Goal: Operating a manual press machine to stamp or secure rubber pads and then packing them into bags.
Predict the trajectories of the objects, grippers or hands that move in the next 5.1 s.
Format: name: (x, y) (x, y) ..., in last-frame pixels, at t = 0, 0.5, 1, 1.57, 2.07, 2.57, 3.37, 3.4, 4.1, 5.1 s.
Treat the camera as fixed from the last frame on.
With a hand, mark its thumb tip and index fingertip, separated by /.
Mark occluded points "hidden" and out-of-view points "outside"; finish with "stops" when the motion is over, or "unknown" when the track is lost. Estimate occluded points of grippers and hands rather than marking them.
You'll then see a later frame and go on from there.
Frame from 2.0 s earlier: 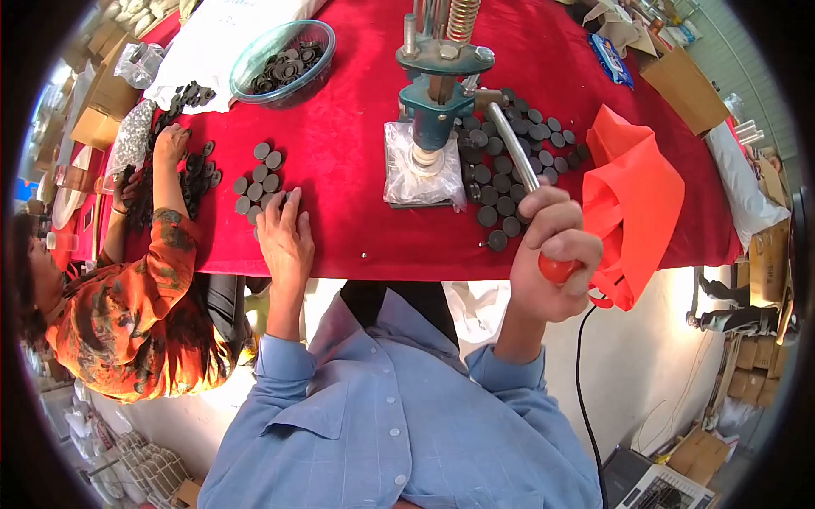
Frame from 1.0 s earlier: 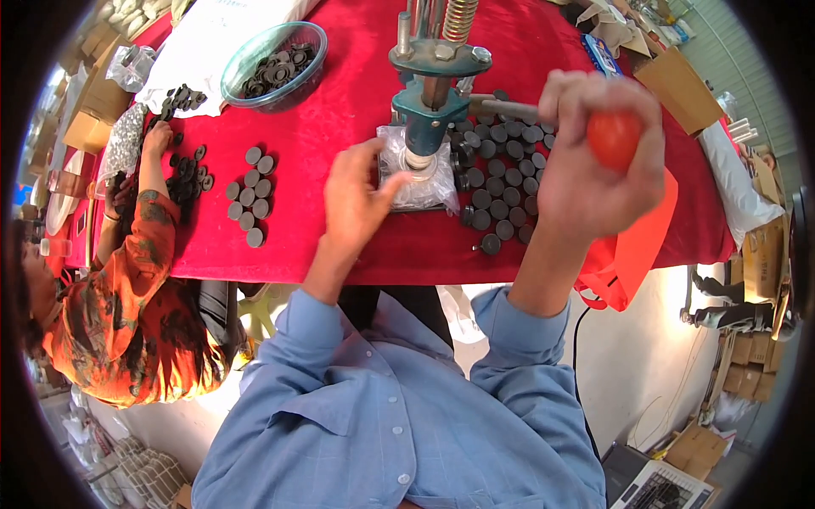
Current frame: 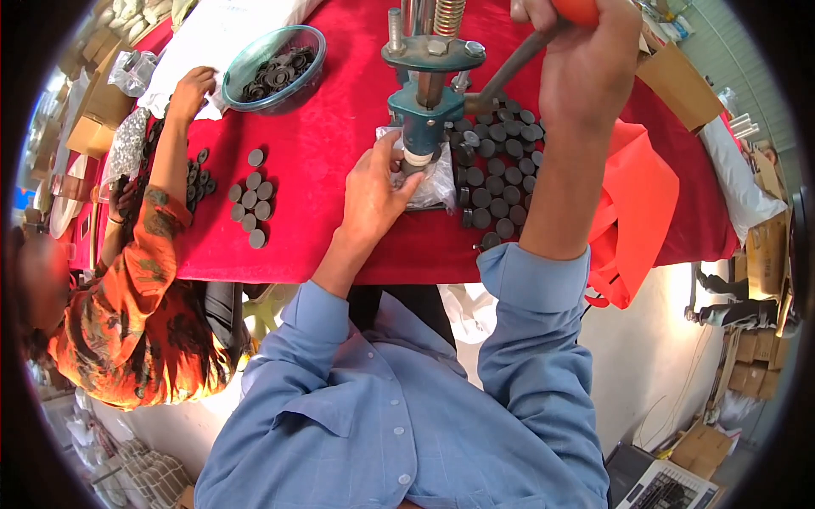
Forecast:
metal press lever with red ball knob: (525, 53) (534, 145) (529, 130) (524, 51) (512, 166) (532, 69) (521, 54) (531, 62) (520, 152) (535, 74)
black round rubber pad: (256, 158) (256, 158) (280, 163) (404, 167) hidden hidden hidden hidden hidden hidden
black round rubber pad: (265, 190) (265, 190) (265, 190) (265, 190) (267, 191) (269, 195) (404, 166) (407, 166) hidden hidden
black round rubber pad: (257, 238) (257, 238) (257, 238) (257, 238) (257, 238) (257, 238) (257, 238) (257, 238) (257, 242) (405, 164)
left hand: (418, 177)/(396, 133) (343, 157)/(323, 139) (292, 161)/(281, 146) (425, 175)/(403, 135) (276, 191)/(266, 173) (276, 201)/(266, 180) (430, 175)/(399, 127) (429, 175)/(398, 126) (274, 244)/(259, 226) (429, 170)/(399, 127)
right hand: outside (630, 233)/(573, 181) (639, 194)/(578, 142) outside (582, 282)/(536, 228) (649, 38)/(567, 2) outside (635, 11)/outside (612, 261)/(557, 206) (663, 49)/outside

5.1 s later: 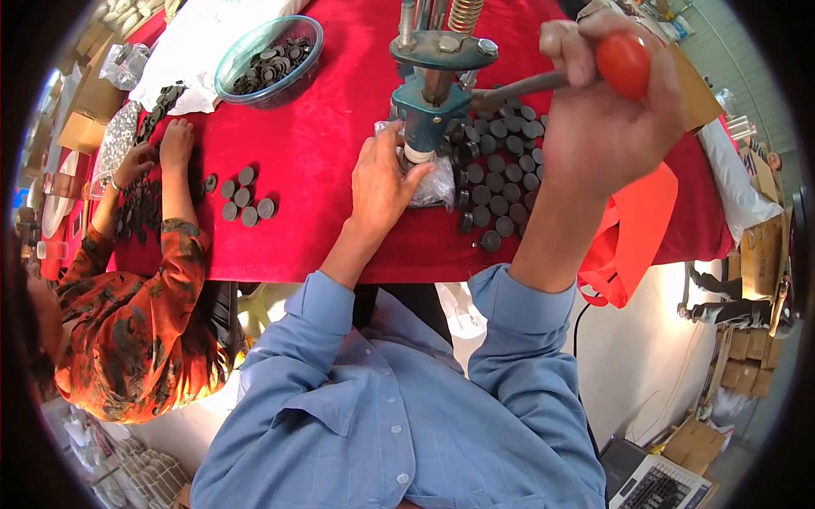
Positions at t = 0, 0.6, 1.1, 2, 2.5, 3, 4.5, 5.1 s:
metal press lever with red ball knob: (548, 80) (524, 173) (548, 69) (533, 191) (547, 92) (548, 85) (542, 76) (530, 173)
black round rubber pad: (266, 207) (271, 211) (386, 177) hidden hidden hidden hidden hidden
black round rubber pad: (250, 216) (250, 216) (250, 216) (308, 205) (344, 199) (412, 165) hidden hidden
black round rubber pad: (247, 176) (247, 176) (247, 176) (247, 176) (247, 176) (247, 176) (409, 164) hidden
left hand: (429, 166)/(399, 123) (285, 219)/(279, 197) (394, 182)/(362, 145) (275, 211)/(260, 197) (358, 198)/(325, 168) (433, 168)/(403, 124) (416, 174)/(398, 132) (337, 167)/(318, 151)
right hand: (677, 65)/(600, 8) (587, 291)/(546, 235) (683, 45)/(657, 36) (594, 307)/(554, 251) (661, 58)/(590, 38) (671, 72)/(600, 30) (650, 26)/(572, 4) (593, 287)/(549, 222)

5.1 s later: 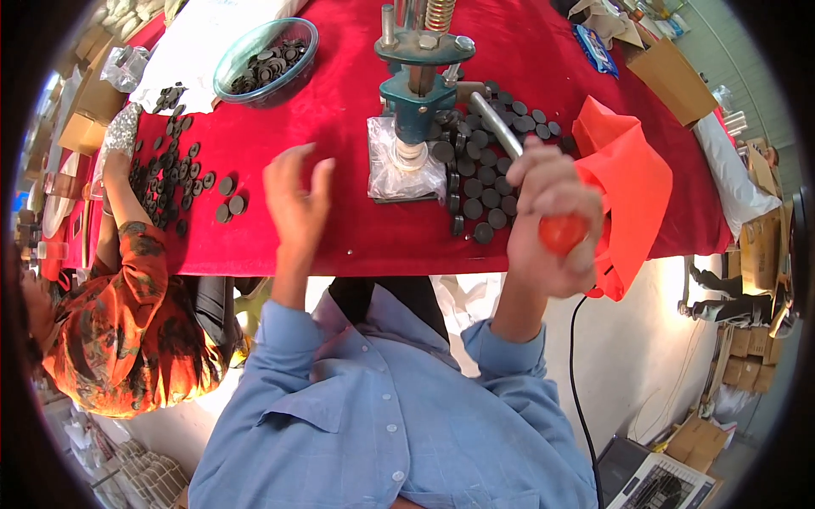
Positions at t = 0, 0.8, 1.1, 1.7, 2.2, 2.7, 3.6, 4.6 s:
metal press lever with red ball knob: (513, 148) (518, 64) (519, 35) (505, 158) (522, 97) (520, 53) (513, 165) (520, 36)
black round rubber pad: (237, 204) (347, 166) (405, 153) hidden hidden hidden hidden hidden
black round rubber pad: (223, 213) (223, 213) (223, 213) (277, 197) (332, 184) (398, 149) hidden hidden
black round rubber pad: (227, 186) (227, 186) (227, 186) (227, 186) (227, 186) (227, 186) (227, 186) (396, 156)
left hand: (328, 161)/(310, 146) (348, 177)/(335, 150) (410, 163)/(392, 119) (289, 205)/(274, 186) (354, 186)/(315, 152) (427, 160)/(382, 113) (322, 161)/(300, 143) (418, 163)/(395, 121)
right hand: (586, 262)/(537, 198) (635, 32)/(548, 8) outside (562, 274)/(523, 225) (640, 116)/(559, 65) (628, 5)/outside (572, 275)/(538, 227) outside

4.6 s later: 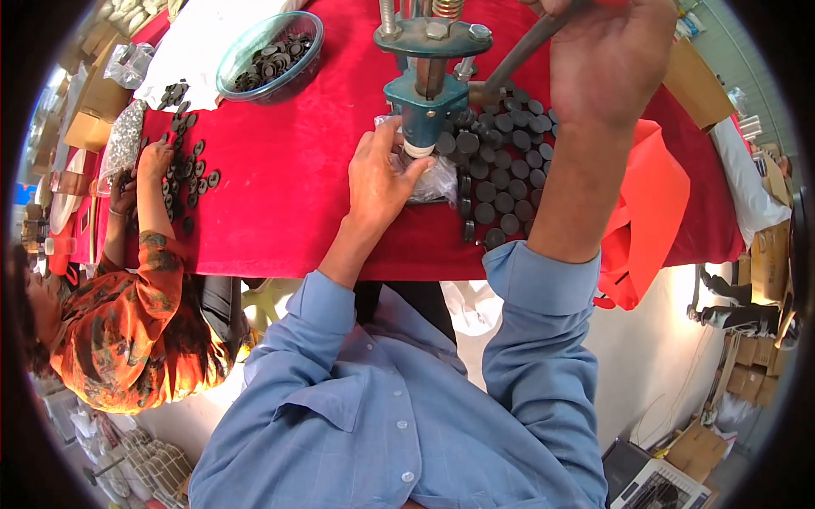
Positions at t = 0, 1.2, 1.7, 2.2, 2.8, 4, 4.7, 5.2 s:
metal press lever with red ball knob: (537, 34) (527, 172) (528, 177) (531, 90) (512, 28) hidden hidden hidden
black round rubber pad: (404, 158) (401, 160) (396, 162) (399, 159) (338, 189) (332, 188) (334, 189) (339, 184)
black round rubber pad: hidden (465, 233) (465, 233) (465, 233) (465, 233) (465, 233) (465, 233) (454, 249)
left hand: (427, 163)/(404, 120) (421, 166)/(402, 117) (426, 166)/(397, 117) (407, 168)/(387, 129) (349, 186)/(342, 167) (344, 187)/(338, 168) (345, 188)/(339, 169) (395, 238)/(390, 208)
right hand: outside (584, 302)/(540, 241) (585, 308)/(540, 248) (658, 98)/(586, 59) (511, 110)/(515, 86) (462, 149)/(465, 125) (493, 199)/(504, 186) (450, 252)/(460, 239)

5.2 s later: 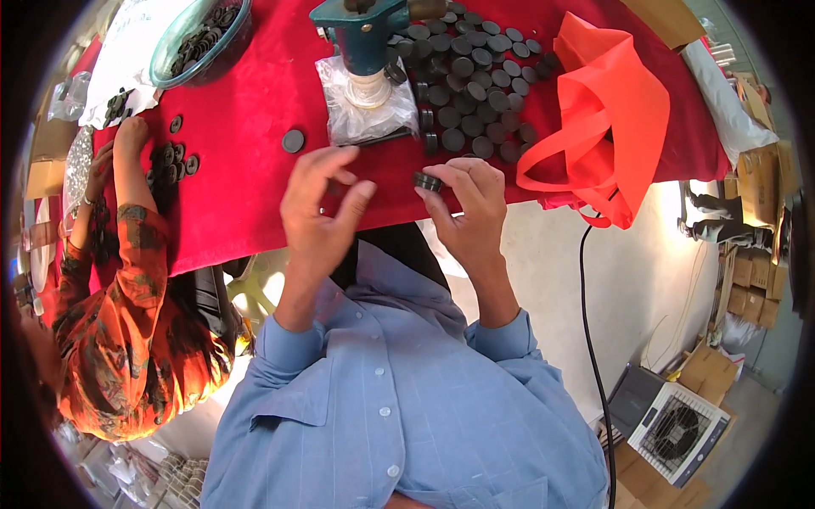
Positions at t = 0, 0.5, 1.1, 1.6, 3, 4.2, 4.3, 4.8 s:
black round rubber pad: (293, 141) (293, 141) (293, 141) (293, 141) (293, 141) (288, 152) (289, 150) (317, 171)
black round rubber pad: (428, 182) (382, 210) (366, 200) (347, 202) (350, 217) hidden hidden hidden
black round rubber pad: hidden hidden hidden (440, 118) (384, 192) hidden hidden hidden
left hand: (362, 185)/(350, 152) (380, 218)/(371, 198) (358, 194)/(364, 182) (337, 197)/(342, 177) (378, 198)/(373, 183) (300, 148)/(288, 133) (303, 146)/(290, 130) (304, 157)/(313, 145)
right hand: (425, 189)/(434, 171) (391, 222)/(399, 191) (388, 195)/(398, 174) (416, 116)/(428, 92) (394, 198)/(394, 180) (408, 42)/(388, 32) (419, 43)/(401, 30) (482, 98)/(484, 78)

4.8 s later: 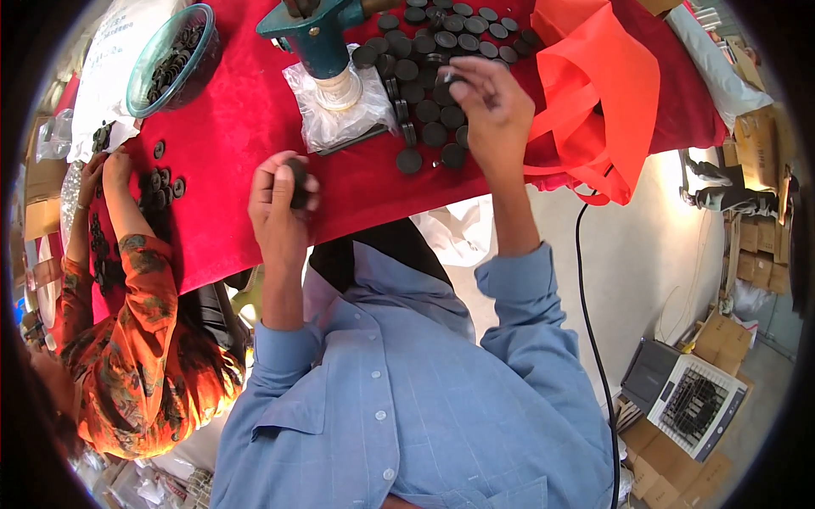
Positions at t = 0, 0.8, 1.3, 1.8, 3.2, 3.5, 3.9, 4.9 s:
black round rubber pad: (297, 178) (344, 214) hidden hidden hidden hidden hidden hidden
black round rubber pad: (451, 79) (391, 188) (516, 132) (499, 150) hidden hidden hidden hidden
black round rubber pad: hidden hidden hidden hidden hidden hidden (467, 87) (442, 147)
left hand: (283, 166)/(292, 153) (378, 193)/(372, 175) (407, 179)/(389, 150) (439, 174)/(424, 146) (457, 175)/(458, 148) (430, 163)/(428, 136) (427, 162)/(424, 136) (408, 165)/(400, 131)
right hand: (454, 84)/(455, 63) (399, 186)/(397, 166) (513, 132)/(521, 123) (487, 148)/(504, 117) (475, 157)/(483, 122) (465, 135)/(484, 107) (455, 105)/(469, 78) (443, 154)/(449, 133)

